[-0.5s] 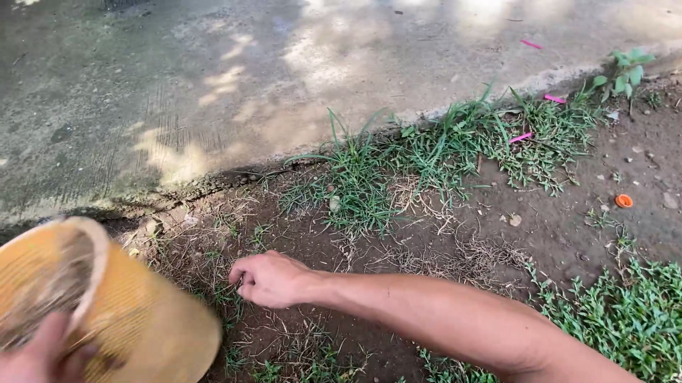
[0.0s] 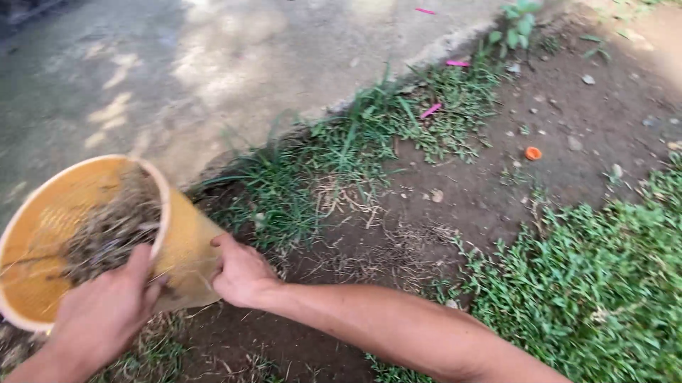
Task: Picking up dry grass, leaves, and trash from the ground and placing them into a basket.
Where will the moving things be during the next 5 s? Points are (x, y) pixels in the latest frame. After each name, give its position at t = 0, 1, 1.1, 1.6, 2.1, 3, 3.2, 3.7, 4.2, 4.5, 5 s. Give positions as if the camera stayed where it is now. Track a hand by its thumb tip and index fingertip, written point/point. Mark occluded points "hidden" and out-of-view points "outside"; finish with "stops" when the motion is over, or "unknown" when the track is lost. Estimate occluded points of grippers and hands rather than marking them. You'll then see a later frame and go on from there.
yellow plastic basket: (117, 240) hidden hidden hidden hidden (327, 108) stops
orange bottle cap: (532, 153) (532, 153) (532, 153) (532, 153) (532, 153) (434, 160) (414, 162) (397, 194) (408, 187) (408, 169) (404, 130)
pink plastic strip: (430, 111) (430, 111) (430, 111) (430, 111) (430, 111) (430, 111) (430, 111) (436, 105) (442, 99) (466, 67) (458, 68)
left hand: (162, 287)/(142, 272) (431, 200)/(436, 194) (439, 211)/(450, 204) (438, 182)/(434, 180) (399, 157)/(397, 157) (448, 149)/(445, 132) (438, 154)/(427, 145) (421, 175)/(407, 169) (430, 166)/(418, 158) (431, 149)/(419, 138) (429, 110)/(418, 100)
right hand: (222, 275)/(222, 239) (490, 225)/(489, 222) (511, 224)/(520, 232) (549, 202)/(552, 200) (548, 159)/(549, 140) (443, 141)/(435, 128) (444, 121)/(440, 111) (442, 116)/(438, 116) (451, 93)/(444, 84) (474, 61)/(470, 55) (472, 59)/(467, 59)

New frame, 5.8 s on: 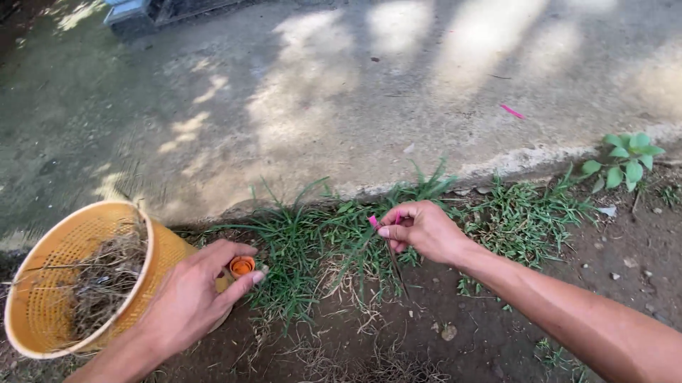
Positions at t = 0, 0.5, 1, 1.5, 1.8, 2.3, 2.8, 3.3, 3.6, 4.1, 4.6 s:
orange bottle cap: (242, 266) (22, 282) hidden hidden hidden hidden hidden hidden hidden hidden (110, 273)
pink plastic strip: (396, 220) (117, 227) hidden hidden hidden hidden hidden hidden hidden hidden (146, 255)
pink plastic strip: (375, 222) (87, 237) hidden hidden hidden hidden hidden hidden hidden hidden (129, 243)
pink plastic strip: (513, 112) (513, 112) (513, 112) (513, 112) (513, 112) (513, 112) (513, 112) (513, 112) (511, 113) (461, 209) (416, 224)
broad-leaved green weed: (624, 160) (624, 160) (624, 160) (624, 160) (624, 152) (607, 170) (523, 194) (430, 216) (407, 236) (446, 225) (400, 201)
left hand: (257, 280)/(249, 255) (55, 287)/(45, 262) (146, 251)/(159, 240) (441, 211)/(441, 207) (514, 210)/(511, 206) (484, 250)/(485, 248) (515, 216)/(503, 212) (431, 231)/(423, 233) (412, 245)/(404, 249) (457, 244)/(456, 243) (411, 214)/(413, 214)
right hand: (381, 230)/(380, 231) (76, 256)/(89, 253) (224, 226)/(237, 233) (552, 211)/(567, 217) (591, 179)/(613, 181) (616, 186)/(607, 182) (529, 224)/(526, 217) (526, 112)/(531, 112) (519, 115)/(524, 115) (485, 210)/(475, 206) (439, 215)/(431, 216)

